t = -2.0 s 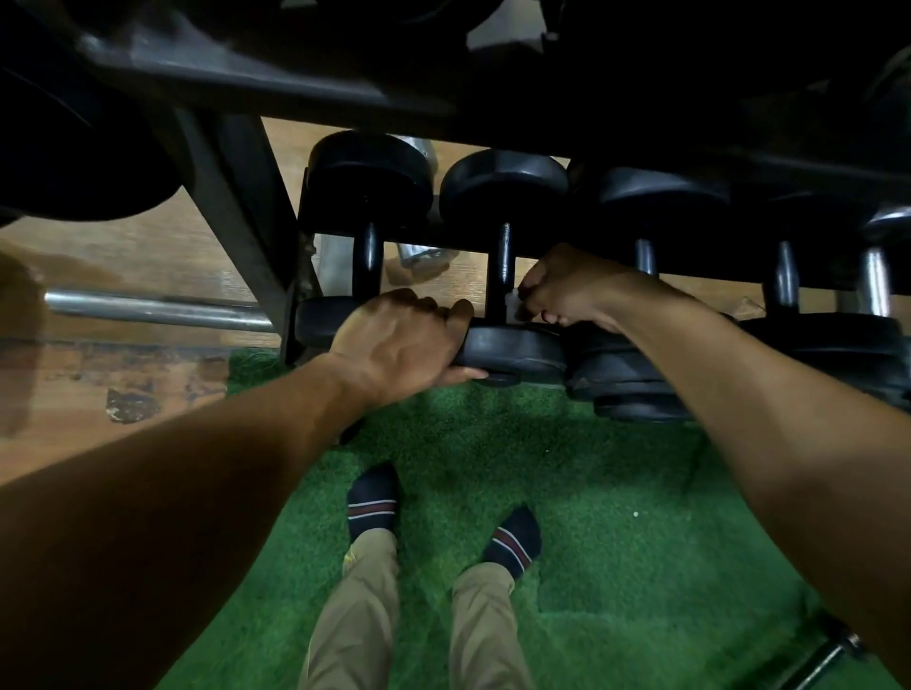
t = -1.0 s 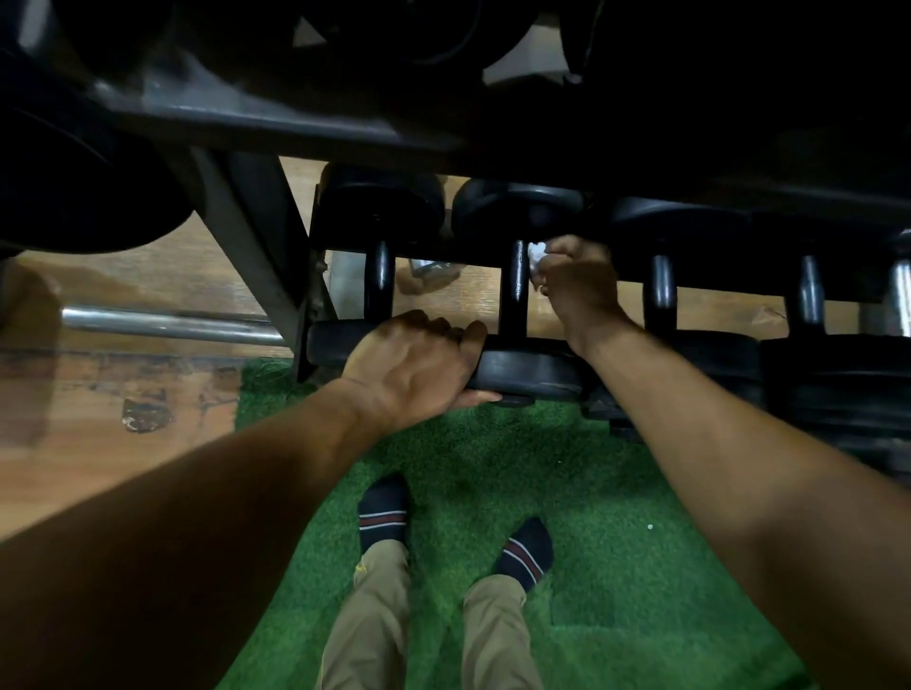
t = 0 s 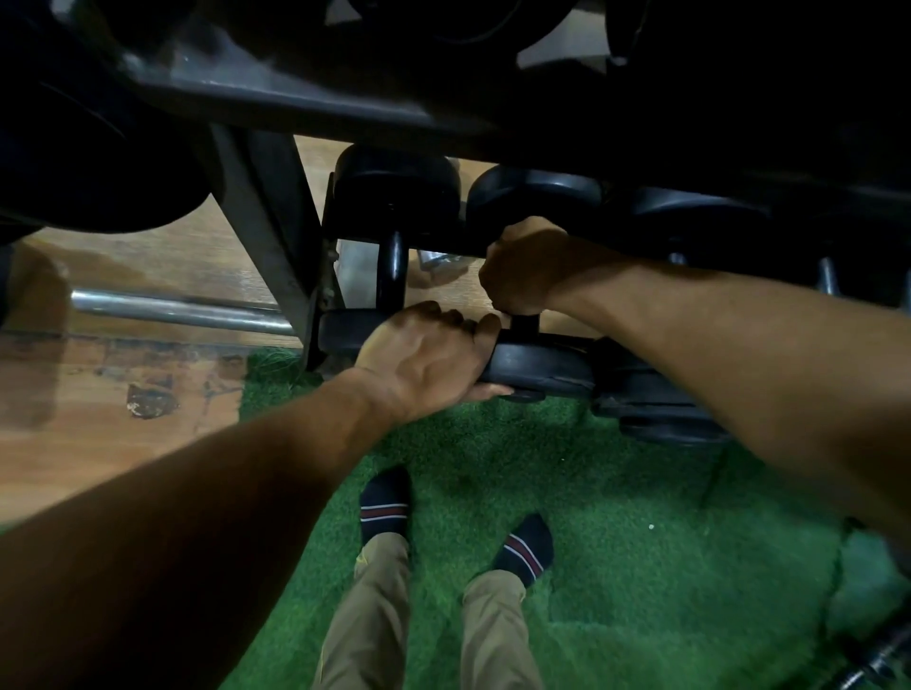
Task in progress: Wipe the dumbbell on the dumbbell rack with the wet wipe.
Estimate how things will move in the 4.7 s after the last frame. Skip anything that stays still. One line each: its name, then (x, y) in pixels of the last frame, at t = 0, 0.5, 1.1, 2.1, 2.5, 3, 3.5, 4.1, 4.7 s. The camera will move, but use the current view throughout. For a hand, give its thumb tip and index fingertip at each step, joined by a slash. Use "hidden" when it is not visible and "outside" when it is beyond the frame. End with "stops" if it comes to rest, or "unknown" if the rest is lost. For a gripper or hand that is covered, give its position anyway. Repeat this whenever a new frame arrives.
white wet wipe: hidden hidden (544, 327) (670, 275) (687, 314) (672, 270) (699, 262) (676, 258) (692, 307)

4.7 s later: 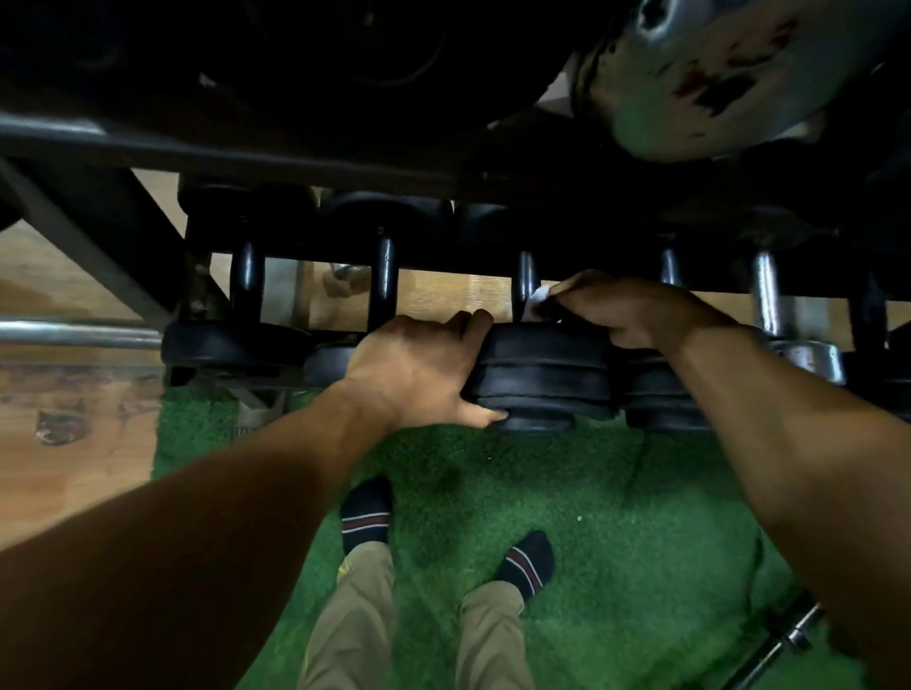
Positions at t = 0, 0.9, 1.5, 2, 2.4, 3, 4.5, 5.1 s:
white wet wipe: (538, 302) (550, 277) (549, 293) (547, 305) (546, 315) (552, 268) (693, 269) (675, 298)
left hand: (502, 410)/(475, 319) (505, 412)/(481, 313) (504, 411)/(480, 312) (501, 410)/(474, 315) (505, 413)/(475, 317) (506, 412)/(478, 316) (680, 404)/(653, 296) (706, 411)/(675, 306)
right hand: (530, 313)/(531, 324) (546, 279)/(544, 278) (494, 282)/(513, 281) (526, 313)/(513, 324) (569, 313)/(546, 323) (556, 277)/(548, 256) (692, 279)/(694, 270) (672, 310)/(670, 304)

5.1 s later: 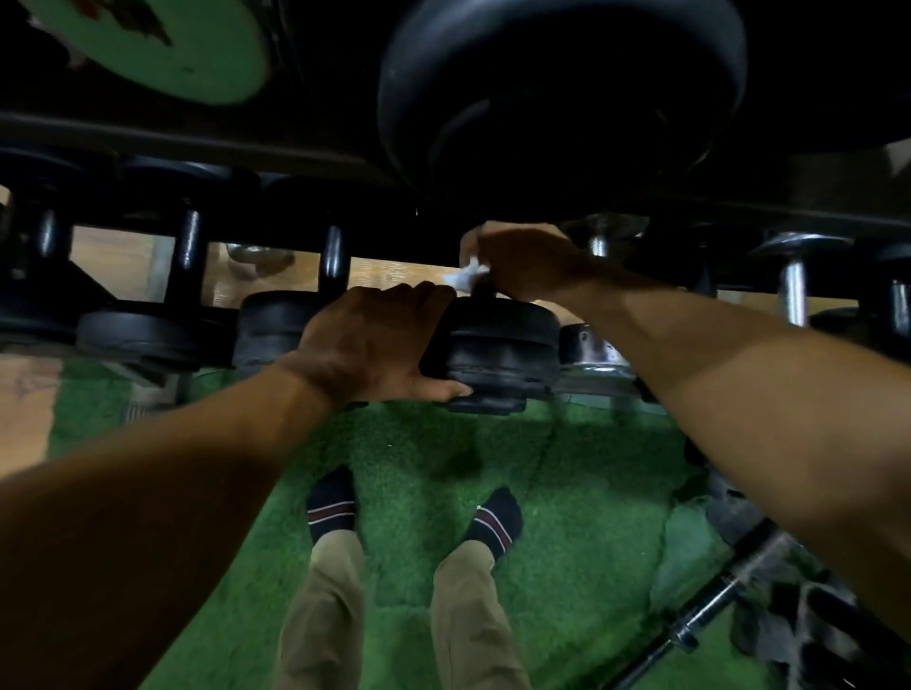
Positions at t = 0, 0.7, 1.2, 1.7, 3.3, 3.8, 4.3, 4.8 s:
white wet wipe: (468, 276) (475, 232) (496, 231) (508, 283) (473, 241) hidden hidden hidden
right hand: (457, 287)/(472, 283) (484, 241)/(483, 240) (501, 246)/(497, 239) (506, 290)/(512, 292) (493, 256)/(483, 255) (470, 259)/(474, 262) (467, 276)/(463, 287) (533, 294)/(522, 298)

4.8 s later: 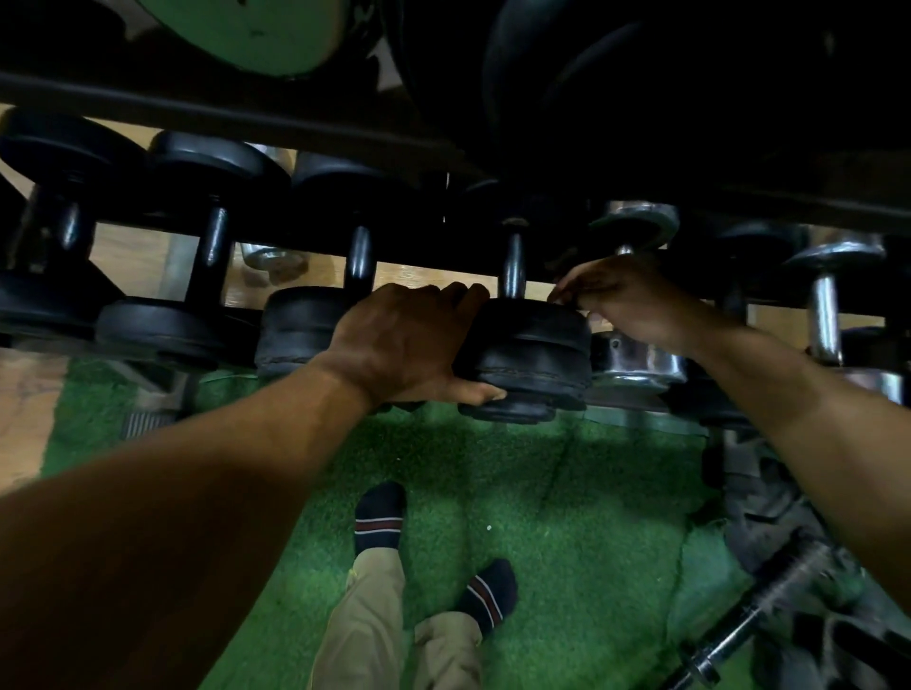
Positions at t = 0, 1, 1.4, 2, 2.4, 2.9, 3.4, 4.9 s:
white wet wipe: hidden (625, 325) (692, 309) (652, 304) (627, 304) (630, 262) (639, 253) (620, 254)
left hand: (500, 390)/(484, 289) (515, 386)/(486, 292) (651, 391)/(623, 310) (648, 371)/(605, 334) (652, 366)/(608, 329) (639, 367)/(600, 331) stops
right hand: (566, 300)/(554, 304) (637, 310)/(621, 310) (704, 308)/(699, 294) (655, 298)/(662, 296) (645, 297)/(623, 293) (647, 262)/(627, 258) (658, 256)/(648, 260) (628, 251)/(618, 263)

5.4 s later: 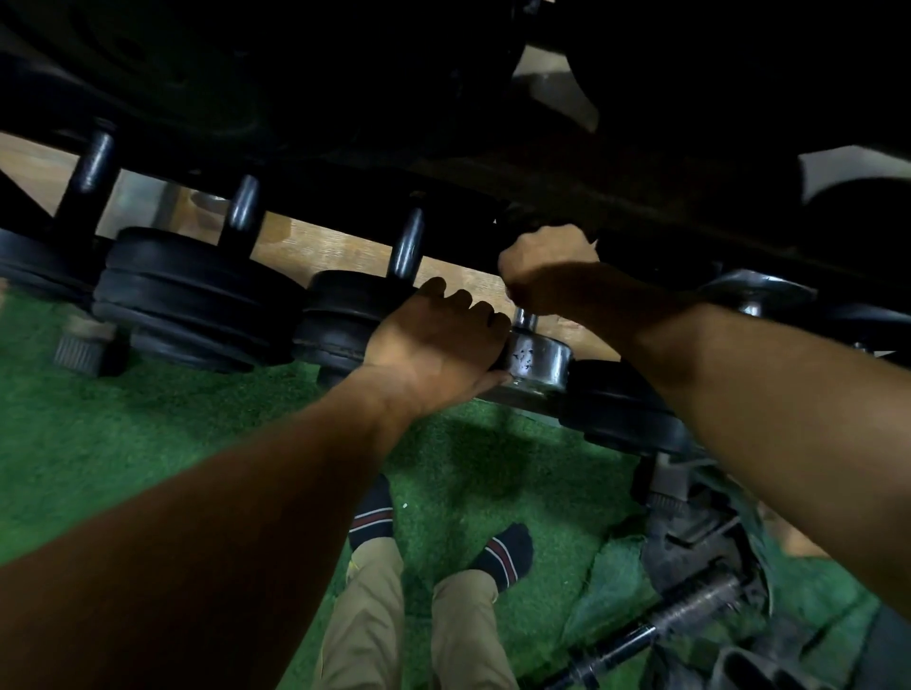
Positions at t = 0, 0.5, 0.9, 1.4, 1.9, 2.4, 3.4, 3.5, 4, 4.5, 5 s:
white wet wipe: (535, 272) (543, 297) (549, 316) (542, 316) (542, 292) (545, 294) (682, 327) (679, 333) (647, 324) (647, 304) (657, 279)
left hand: (506, 369)/(484, 324) (501, 367)/(479, 315) (508, 365)/(483, 324) (509, 366)/(485, 322) (507, 366)/(481, 325) (509, 368)/(480, 326) (638, 447)/(610, 360) (643, 449)/(599, 361) (640, 446)/(594, 370) (643, 451)/(602, 358) (642, 450)/(604, 355)
right hand: (520, 268)/(526, 281) (518, 322)/(510, 328) (562, 316)/(560, 325) (546, 317)/(542, 311) (554, 302)/(542, 288) (545, 308)/(553, 312) (695, 309)/(700, 313) (692, 319)/(685, 319) (658, 326)/(654, 325) (661, 314)/(650, 310) (671, 302)/(662, 293)

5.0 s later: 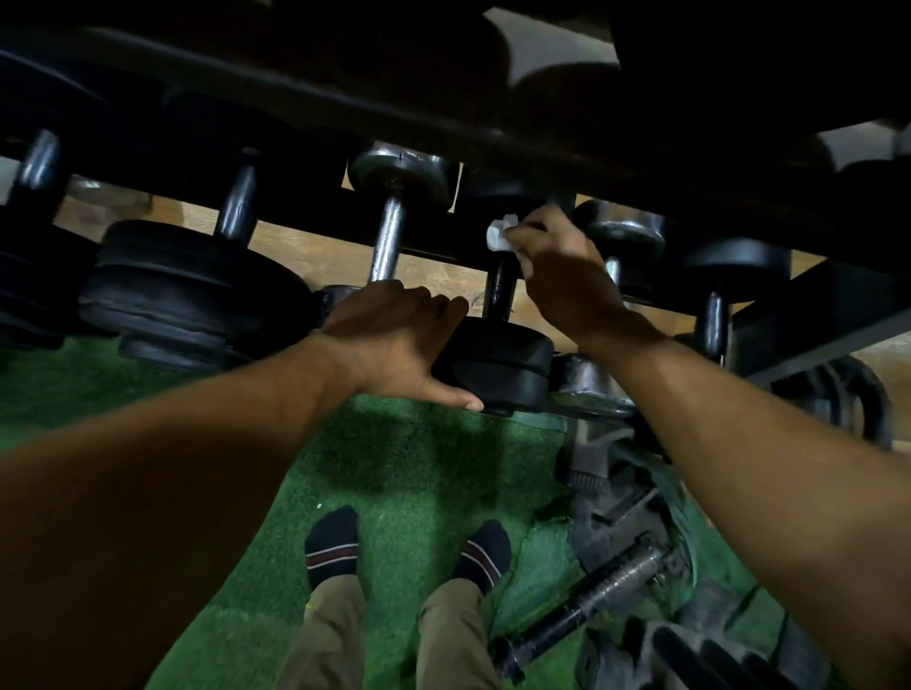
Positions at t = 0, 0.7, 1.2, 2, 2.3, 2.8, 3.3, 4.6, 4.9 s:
white wet wipe: (501, 233) (513, 297) (516, 312) (486, 245) (505, 260) (539, 285) (572, 310) (616, 268) (612, 295)
left hand: (477, 403)/(447, 312) (476, 404)/(445, 315) (478, 402)/(447, 314) (476, 402)/(451, 306) (477, 400)/(448, 309) (475, 399)/(455, 301) (476, 400)/(468, 311) (608, 399)/(570, 357) (610, 399)/(570, 357)
right hand: (516, 255)/(509, 248) (513, 290)/(518, 307) (515, 321)/(501, 316) (490, 247)/(487, 239) (481, 252)/(493, 264) (484, 304)/(475, 316) (587, 320)/(571, 312) (645, 281)/(616, 270) (616, 294)/(626, 307)

